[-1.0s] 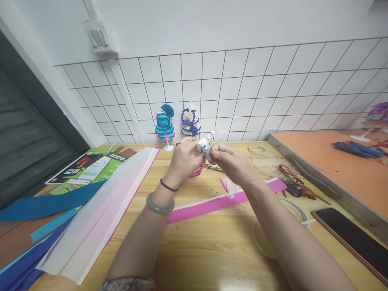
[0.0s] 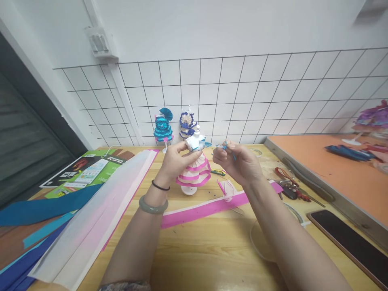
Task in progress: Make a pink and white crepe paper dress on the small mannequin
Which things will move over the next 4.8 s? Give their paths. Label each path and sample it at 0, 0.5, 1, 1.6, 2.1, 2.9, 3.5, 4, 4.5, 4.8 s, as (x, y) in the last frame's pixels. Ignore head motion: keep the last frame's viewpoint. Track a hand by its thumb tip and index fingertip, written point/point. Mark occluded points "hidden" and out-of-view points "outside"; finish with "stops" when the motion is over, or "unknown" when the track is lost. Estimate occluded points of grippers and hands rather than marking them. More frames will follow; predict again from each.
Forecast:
small mannequin with pink and white tiered dress: (194, 164) (181, 155) (194, 160) (194, 166) (194, 170) (195, 169) (197, 167) (191, 162) (197, 164) (196, 164)
small blue crepe paper scrap: (222, 147) (253, 142) (209, 151) (213, 148) (214, 148) (213, 148) (216, 145) (215, 145) (209, 147) (210, 149)
left hand: (202, 152)/(198, 150) (184, 144)/(183, 141) (203, 157)/(202, 152) (200, 158)/(200, 150) (198, 159)/(202, 149) (199, 154)/(202, 144) (206, 153)/(206, 143) (202, 148)/(197, 138) (207, 154)/(206, 144) (204, 154)/(203, 143)
right hand: (227, 145)/(233, 154) (246, 135)/(251, 146) (207, 153)/(207, 153) (220, 150)/(220, 154) (217, 147)/(215, 150) (219, 151)/(211, 144) (213, 152)/(212, 140) (217, 150)/(215, 142) (212, 154)/(208, 141) (210, 156)/(207, 145)

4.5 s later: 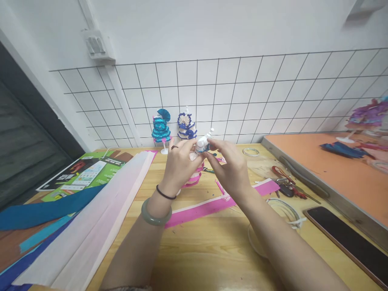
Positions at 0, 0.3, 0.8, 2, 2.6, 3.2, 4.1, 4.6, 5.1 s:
small mannequin with pink and white tiered dress: (195, 164) (194, 164) (188, 157) (191, 182) (193, 182) (195, 182) (194, 178) (198, 179) (196, 174)
small blue crepe paper scrap: (207, 147) (208, 149) (217, 142) (211, 145) (212, 146) (224, 142) (216, 149) (213, 148) (220, 145)
left hand: (205, 154)/(203, 144) (202, 154)/(201, 144) (183, 141)/(184, 134) (188, 148)/(201, 143) (191, 152)/(203, 143) (195, 154)/(209, 144) (194, 153)/(203, 143) (198, 154)/(207, 146) (193, 149)/(204, 145)
right hand: (210, 153)/(205, 141) (207, 156)/(205, 145) (221, 144)/(217, 141) (217, 147)/(208, 144) (210, 154)/(208, 143) (224, 142)/(224, 144) (211, 152)/(215, 139) (215, 146)/(214, 148) (227, 140)/(227, 136)

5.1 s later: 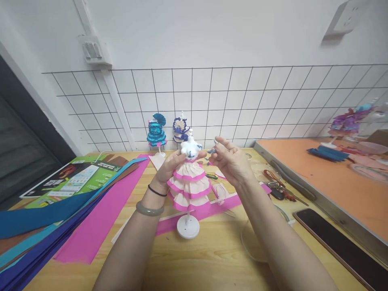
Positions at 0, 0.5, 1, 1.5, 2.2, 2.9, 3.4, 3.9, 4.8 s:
small mannequin with pink and white tiered dress: (190, 179) (189, 184) (182, 175) (177, 167) (155, 151) (141, 150) stops
small blue crepe paper scrap: (213, 150) (209, 151) (205, 153) (208, 153) (215, 152) (212, 161) (217, 160) (215, 157) (216, 153)
right hand: (219, 145)/(219, 141) (212, 148)/(210, 149) (208, 154)/(202, 146) (211, 151)/(210, 145) (215, 152)/(215, 150) (209, 165)/(210, 163) (215, 165)/(216, 159) (212, 157)/(213, 157) (213, 150)/(216, 144)

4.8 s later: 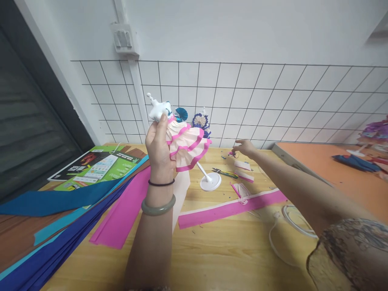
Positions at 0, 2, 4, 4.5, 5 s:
small mannequin with pink and white tiered dress: (184, 141) (186, 143) (200, 150) (212, 154) (212, 162)
small blue crepe paper scrap: (233, 152) hidden (227, 159) stops
left hand: (165, 117)/(170, 114) (173, 119)/(178, 119) (198, 129)/(194, 123) (215, 140)/(208, 131) (218, 147)/(209, 133)

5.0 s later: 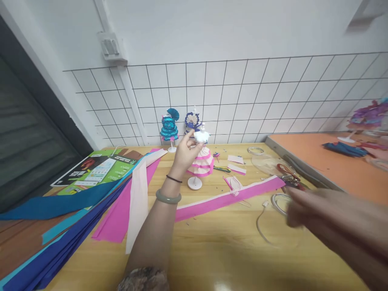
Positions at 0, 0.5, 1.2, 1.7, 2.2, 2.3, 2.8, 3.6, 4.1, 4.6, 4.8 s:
long pink crepe strip with white edge: (230, 197) (230, 197) (230, 197) (230, 197) (230, 197) (230, 197) (225, 203) (234, 210) stops
thin white tape backing strip: (235, 186) (235, 186) (234, 185) (250, 166) (257, 173) stops
left hand: (203, 145)/(195, 131) (203, 147)/(197, 135) (204, 148)/(198, 135) (202, 148)/(191, 128) (203, 148)/(201, 135) (203, 148)/(200, 134) (204, 149)/(196, 132) (206, 148)/(200, 134) (209, 151)/(205, 136) (196, 136)/(199, 136) (195, 136)/(198, 135)

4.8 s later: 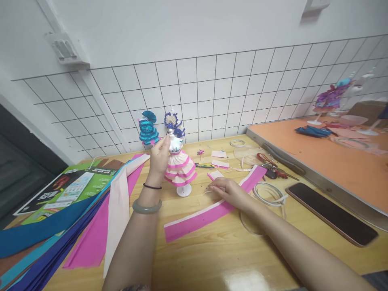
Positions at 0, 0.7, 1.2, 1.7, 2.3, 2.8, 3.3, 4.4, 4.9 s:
white tape roll with loose tail: (268, 193) (268, 193) (268, 193) (267, 192) (282, 206) (281, 196) (280, 187) (272, 192) (263, 183)
left hand: (168, 138)/(174, 136) (172, 142)/(170, 142) (167, 140)/(160, 131) (167, 138)/(152, 122) (254, 198)/(254, 190) (250, 197)/(249, 191) (241, 194)/(242, 193) (224, 183)/(218, 188) (227, 186)/(220, 188)
right hand: (210, 187)/(208, 191) (227, 168)/(225, 170) (242, 170)/(238, 168) (264, 201)/(270, 207) (280, 217)/(274, 209) (275, 210)/(267, 201) (273, 200)/(266, 191) (271, 205)/(268, 196) (262, 196)/(258, 187)

